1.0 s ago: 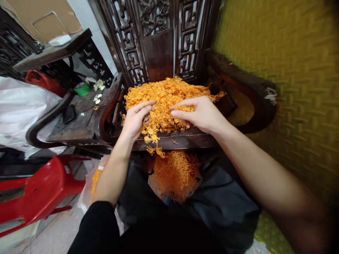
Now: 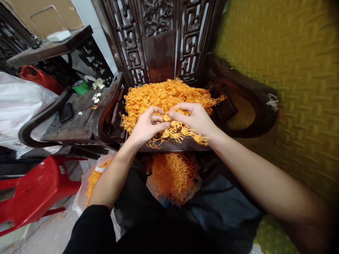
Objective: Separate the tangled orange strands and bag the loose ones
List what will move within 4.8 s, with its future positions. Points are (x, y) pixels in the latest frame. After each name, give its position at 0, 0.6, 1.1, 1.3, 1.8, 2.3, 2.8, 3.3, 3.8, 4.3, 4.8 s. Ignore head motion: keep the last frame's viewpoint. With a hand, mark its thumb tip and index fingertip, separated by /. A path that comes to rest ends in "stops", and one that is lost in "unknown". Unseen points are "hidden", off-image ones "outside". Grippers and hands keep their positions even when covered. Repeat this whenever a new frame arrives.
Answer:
tangled bunch of orange strands: (175, 131) (181, 122) (189, 142) (168, 109) (163, 119) (160, 105) (165, 117) (161, 114) (164, 112) (171, 109) (153, 110)
left hand: (172, 124)/(164, 114) (170, 126)/(170, 116) (181, 127)/(174, 133) (162, 108)/(161, 109) (161, 107)/(157, 109) (155, 103)/(150, 104) (162, 109)/(165, 106) (150, 95)/(149, 103) (161, 111)/(160, 109) (163, 108)/(164, 110) (151, 103)/(144, 105)
right hand: (167, 112)/(169, 115) (177, 101)/(182, 106) (205, 79)/(210, 86) (187, 97)/(189, 94) (158, 118)/(168, 126) (162, 106)/(162, 100) (162, 113)/(162, 115) (158, 128)/(163, 131) (167, 113)/(162, 102) (183, 94)/(185, 102) (157, 118)/(157, 111)

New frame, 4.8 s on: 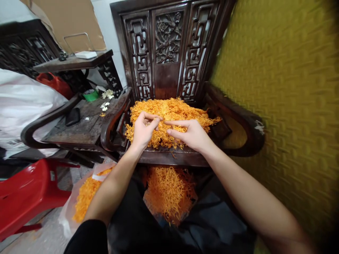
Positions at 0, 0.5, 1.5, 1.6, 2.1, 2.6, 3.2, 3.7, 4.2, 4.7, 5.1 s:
tangled bunch of orange strands: (162, 124) (165, 123) (165, 126) (168, 127) (167, 133) (170, 127) (172, 134) (175, 146) (170, 144) stops
left hand: (160, 118)/(154, 119) (166, 121)/(166, 119) (159, 121)/(161, 121) (163, 125)/(166, 124) (154, 119)/(153, 125) (167, 135)/(160, 138) (167, 132)/(163, 135) (173, 134)/(165, 136) (158, 131)/(148, 134) (163, 136)/(161, 138) (164, 134)/(156, 134)
right hand: (165, 131)/(164, 125) (164, 125)/(168, 130) (173, 127)/(168, 122) (170, 127)/(168, 124) (172, 130)/(182, 141) (178, 118)/(173, 115) (180, 128)/(178, 133) (181, 122)/(179, 123) (184, 122)/(187, 131) (173, 138)/(167, 137) (177, 126)/(172, 126)

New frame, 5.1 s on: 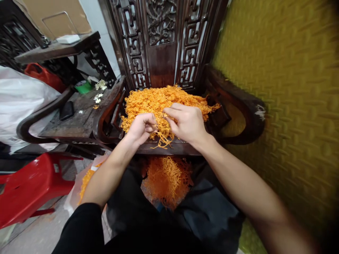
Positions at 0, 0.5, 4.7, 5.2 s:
tangled bunch of orange strands: (163, 132) (126, 135) hidden hidden
tangled bunch of orange strands: hidden hidden outside (161, 112)
left hand: (154, 124)/(147, 125) (97, 103)/(106, 121) (165, 123)/(167, 111) (149, 101)/(153, 100)
right hand: (169, 116)/(164, 116) (188, 98)/(185, 99) outside/(189, 5) (163, 111)/(166, 104)

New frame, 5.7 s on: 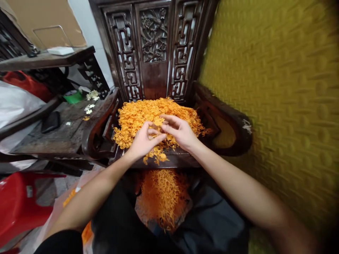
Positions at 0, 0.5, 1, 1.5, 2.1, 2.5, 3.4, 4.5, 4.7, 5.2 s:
tangled bunch of orange strands: (157, 138) (152, 132) (151, 130) (158, 141) (144, 146) (153, 147) (151, 148) (149, 137) (159, 134) (155, 136)
left hand: (165, 133)/(156, 129) (153, 130)/(154, 130) (156, 131)/(157, 133) (162, 131)/(157, 135) (146, 126)/(144, 133) (157, 129)/(152, 137) (157, 135)/(156, 141) (144, 107)/(144, 116) (158, 112)/(156, 119) (149, 117)/(148, 122)
right hand: (161, 126)/(159, 116) (152, 129)/(153, 121) (155, 131)/(154, 123) (156, 136)/(158, 132) (172, 125)/(170, 120) (155, 129)/(159, 132) unknown

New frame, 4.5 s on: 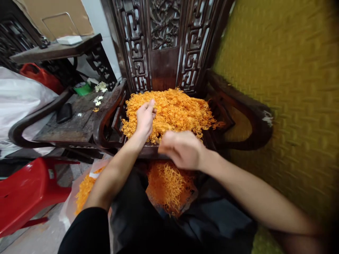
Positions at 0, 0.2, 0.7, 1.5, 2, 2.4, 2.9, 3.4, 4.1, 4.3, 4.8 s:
tangled bunch of orange strands: (158, 127) (168, 124) (164, 126) (163, 126) (161, 123) hidden hidden hidden hidden hidden hidden
tangled bunch of orange strands: hidden hidden hidden hidden hidden hidden (223, 88) (185, 112) (179, 125) (176, 127) (170, 129)
left hand: (152, 97)/(152, 106) (167, 102)/(165, 109) (157, 107)/(156, 113) (165, 125)/(158, 132) (144, 102)/(145, 116) (139, 96)/(144, 105) (190, 124)/(198, 120) (198, 127)/(196, 118) (176, 113)/(174, 127) (180, 117)/(171, 132) (177, 120)/(167, 134)
right hand: (158, 148)/(159, 150) (174, 114)/(170, 108) (162, 129)/(162, 132) (158, 117)/(160, 121) (181, 99)/(185, 103) (159, 126)/(159, 116) (235, 85)/(227, 94) (195, 106)/(189, 103) (182, 107)/(180, 109) (194, 98)/(193, 107) (200, 94)/(200, 102)

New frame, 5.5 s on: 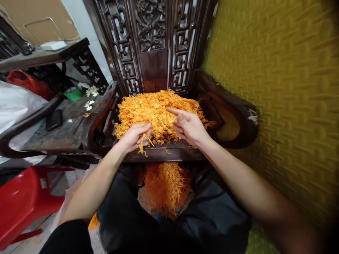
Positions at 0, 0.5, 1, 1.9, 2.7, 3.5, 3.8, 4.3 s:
tangled bunch of orange strands: (148, 134) (142, 135) (156, 134) (139, 136) (153, 132) (141, 132) (147, 133) (135, 136)
left hand: (153, 124)/(148, 138) (148, 127)/(138, 140) (156, 126)/(153, 137) (142, 122)/(139, 137) (156, 124)/(151, 136) (142, 113)/(142, 128) (148, 109)/(150, 125) (139, 114)/(139, 131)
right hand: (174, 114)/(165, 110) (191, 99)/(193, 106) (161, 114)/(152, 124) (182, 111)/(180, 112) (164, 115)/(169, 124) (167, 125)/(166, 129) (155, 132)/(152, 136) (164, 121)/(166, 131)

